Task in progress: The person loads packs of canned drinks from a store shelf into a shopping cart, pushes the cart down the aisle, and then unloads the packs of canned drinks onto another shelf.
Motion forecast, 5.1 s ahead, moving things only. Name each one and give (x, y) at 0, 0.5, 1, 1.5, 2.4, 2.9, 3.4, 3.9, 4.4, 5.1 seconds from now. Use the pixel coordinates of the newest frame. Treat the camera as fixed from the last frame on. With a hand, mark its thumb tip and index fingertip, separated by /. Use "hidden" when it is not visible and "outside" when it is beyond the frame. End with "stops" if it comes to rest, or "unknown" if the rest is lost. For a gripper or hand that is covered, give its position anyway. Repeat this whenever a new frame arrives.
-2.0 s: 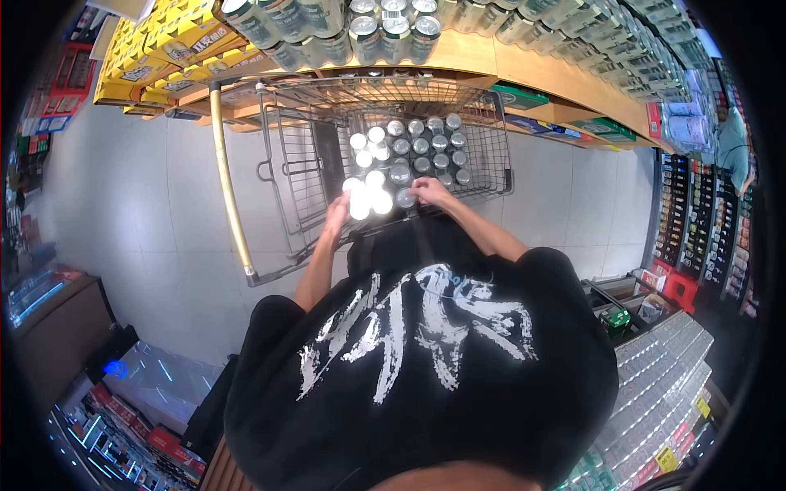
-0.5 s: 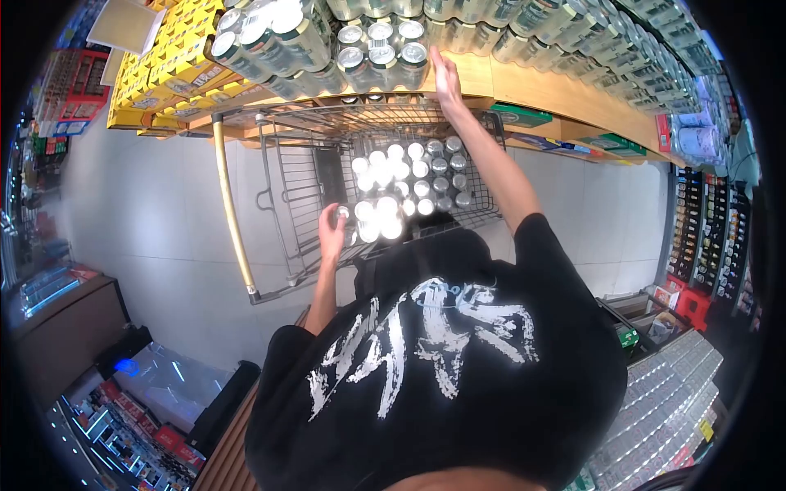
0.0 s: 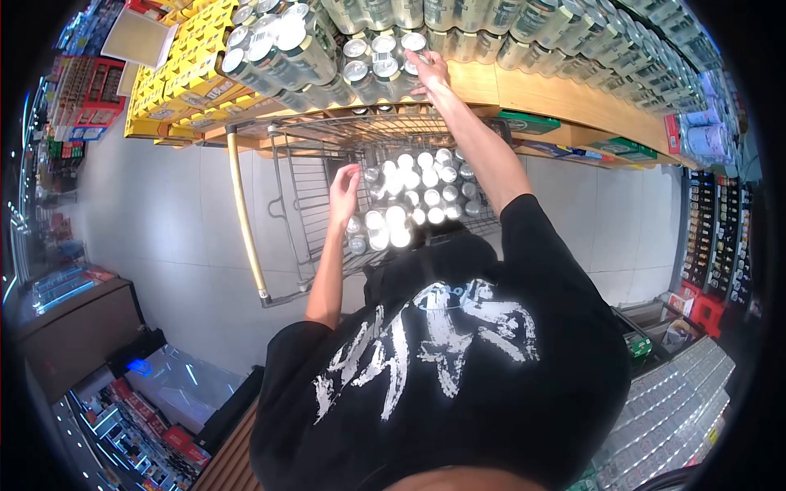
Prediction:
wire shopping cart with yellow handle: (375, 196) (375, 196) (375, 196) (375, 196) (375, 196) (375, 196) (383, 194) (379, 202) (377, 217) (361, 222)
six-pack of green cans: (384, 59) (386, 84) (390, 136) (391, 156) (377, 187) (280, 196) stops
left hand: (358, 174)/(358, 166) (327, 84)/(347, 88) (340, 153)/(363, 145) (338, 157)/(353, 165) (347, 181)/(353, 187) (284, 201)/(274, 193) (247, 216)/(248, 220) (245, 231)/(245, 238) (243, 263)/(242, 266) (237, 269)/(240, 272)
right hand: (405, 52)/(422, 54) (411, 83)/(427, 90) (416, 156)/(438, 159) (420, 144)/(423, 154) (402, 185)/(406, 183) (474, 184)/(481, 174) (508, 223)/(523, 214) (504, 228)/(517, 219) (505, 231)/(511, 230) (495, 236)/(503, 235)

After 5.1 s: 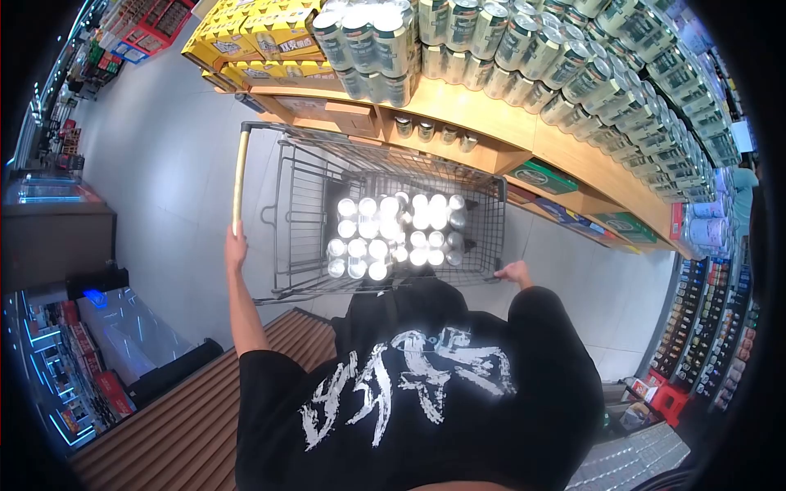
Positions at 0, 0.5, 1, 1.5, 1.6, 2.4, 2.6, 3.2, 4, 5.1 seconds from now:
wire shopping cart with yellow handle: (375, 221) (364, 213) (341, 202) (330, 188) (332, 188) (324, 174) stops
six-pack of green cans: (364, 39) (364, 39) (364, 39) (364, 39) (364, 39) (358, 34) (360, 33) (350, 50) (367, 141) (373, 201)
left hand: (240, 222)/(240, 228) (227, 209)/(232, 213) (211, 193)/(215, 198) (206, 172)/(211, 178) (207, 172)/(211, 177) (245, 124)/(247, 115) (289, 60)/(293, 52) (296, 30)/(320, 34) (305, 128)/(329, 142) (351, 193)/(352, 199)
right hand: (496, 273)/(502, 274) (480, 263)/(490, 264) (461, 251)/(469, 250) (441, 196)/(460, 190) (433, 149)/(447, 143) (382, 16)/(388, 17) (381, 19)/(393, 20) (376, 66)/(396, 68) (396, 147)/(405, 148) (395, 200)/(404, 208)

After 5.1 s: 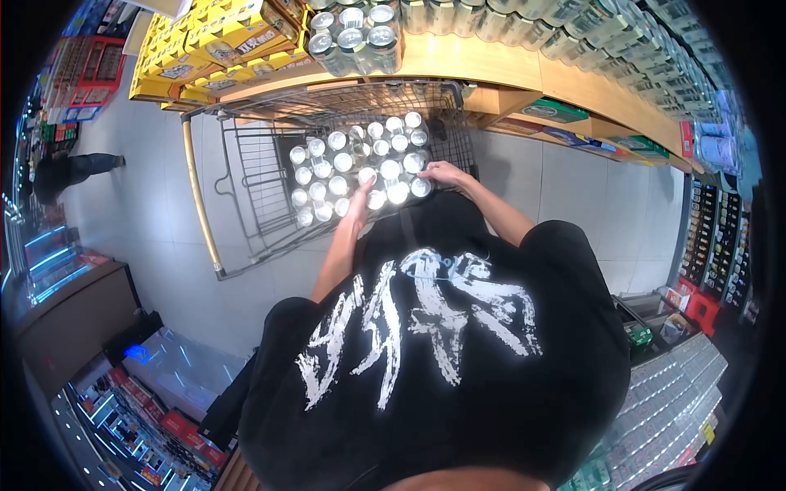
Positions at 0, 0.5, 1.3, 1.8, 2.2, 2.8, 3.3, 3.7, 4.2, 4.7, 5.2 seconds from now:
six-pack of green cans: (352, 37) (352, 37) (348, 32) (347, 60) (357, 79) (372, 115) (393, 130) (393, 136) (390, 140) (397, 146) (397, 146)
left hand: (368, 179)/(370, 182) (365, 170)/(366, 159) (319, 98)/(319, 90) (303, 51)/(319, 53) (309, 82)/(325, 80) (298, 129)/(327, 128) (343, 114)/(359, 134) (361, 130)/(367, 136) (365, 134)/(368, 141) (212, 197)/(185, 196) (222, 220)/(203, 226)
right hand: (417, 174)/(428, 180) (406, 67)/(407, 67) (372, 32)/(384, 29) (376, 68)/(395, 64) (382, 100)/(406, 94) (405, 138)/(428, 137) (420, 138)/(437, 140) (416, 130)/(429, 137) (410, 132)/(425, 139) (468, 156)/(482, 147) (471, 169)/(480, 169)

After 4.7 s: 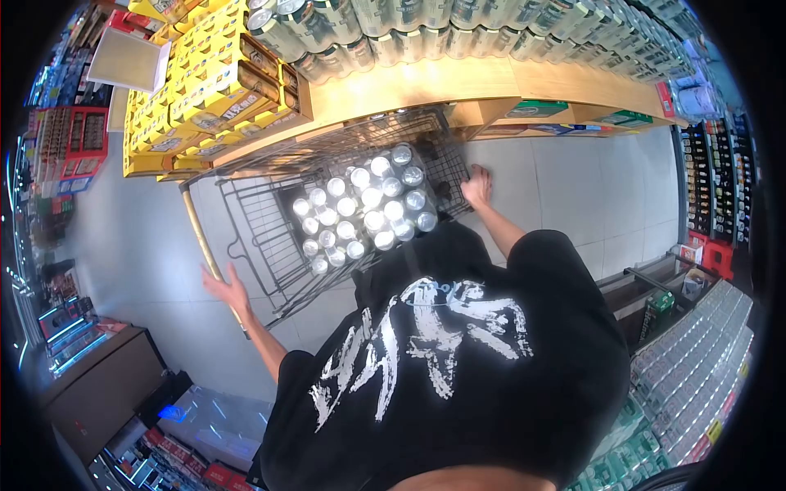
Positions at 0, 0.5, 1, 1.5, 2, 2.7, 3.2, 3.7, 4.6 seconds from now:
wire shopping cart with yellow handle: (336, 211) (343, 209) (350, 213) (368, 229) (373, 245) (396, 257) (411, 260) (435, 252) (472, 241)
left hand: (227, 264)/(201, 267) (240, 282)/(222, 290) (247, 285)/(228, 290) (270, 303)/(249, 298) (256, 316)/(246, 308) (274, 332)/(270, 329) (286, 335)/(282, 333) (314, 338)/(304, 333) (375, 330)/(376, 331)
right hand: (464, 176)/(475, 165) (469, 188)/(478, 185) (474, 190)/(480, 185) (491, 204)/(500, 202) (494, 248)/(487, 256) (511, 267)/(504, 271) (525, 273)/(521, 281) (532, 267)/(531, 271) (570, 247)/(567, 243)

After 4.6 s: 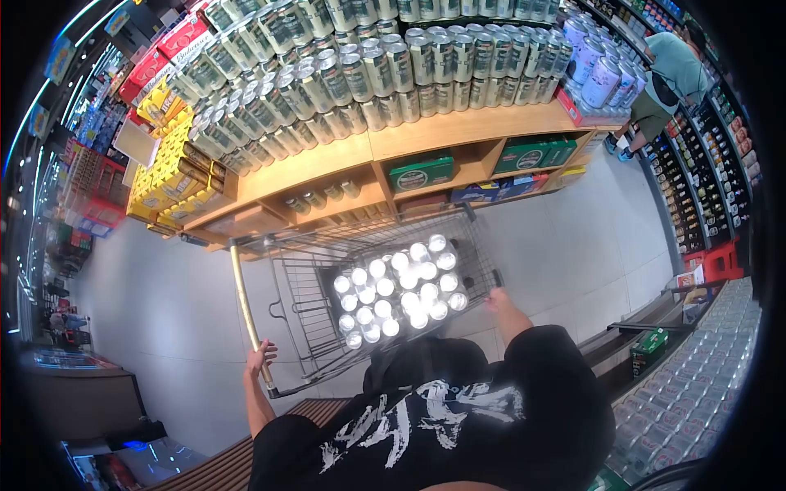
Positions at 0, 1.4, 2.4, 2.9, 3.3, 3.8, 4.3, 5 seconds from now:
wire shopping cart with yellow handle: (368, 288) (442, 250) (481, 255) (493, 245) (506, 232) (521, 223) (528, 219) (524, 202)
left hand: (266, 339)/(273, 345) (326, 300)/(326, 299) (388, 299)/(383, 295) (405, 287)/(394, 285) (416, 269)/(408, 271) (434, 251)/(424, 253) (441, 245)/(429, 246) (447, 234)/(432, 233)
right hand: (491, 295)/(489, 292) (543, 256)/(539, 265) (565, 226)/(565, 223) (565, 222)/(561, 225) (573, 214)/(569, 215) (580, 207)/(576, 210) (583, 198)/(579, 202) (578, 187)/(575, 191)

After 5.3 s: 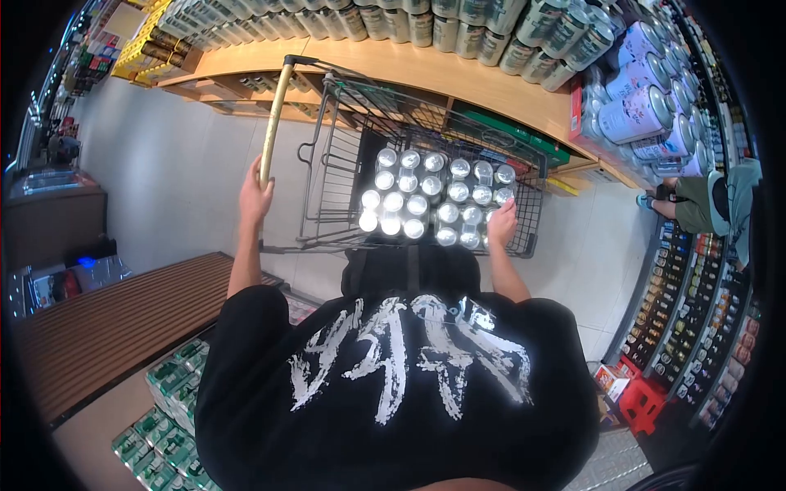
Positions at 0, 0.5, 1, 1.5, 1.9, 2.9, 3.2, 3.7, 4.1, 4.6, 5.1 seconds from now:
wire shopping cart with yellow handle: (399, 174) (397, 178) (395, 180) (402, 182) (394, 178) (418, 183) (436, 176) stops
six-pack of green cans: (483, 182) (483, 182) (483, 182) (483, 182) (483, 182) (483, 182) (486, 181) (484, 181) (486, 181) (532, 136) (548, 96)
left hand: (272, 179)/(258, 158) (273, 138)/(265, 135) (271, 139)/(265, 140) (279, 136)/(287, 120) (293, 144)/(284, 150) (296, 122)/(289, 133) (408, 154)/(405, 145) (473, 183)/(451, 182) (471, 170)/(467, 181) (495, 127)/(496, 125) (522, 88)/(516, 81)
right hand: (511, 200)/(511, 203) (510, 198)/(511, 200) (508, 198)/(508, 202) (508, 197)/(507, 203) (508, 197)/(511, 201) (512, 199)/(514, 202) (518, 189)/(521, 192) (508, 179)/(509, 183) (508, 182)/(510, 186) (566, 150)/(564, 159) (579, 104)/(574, 112)

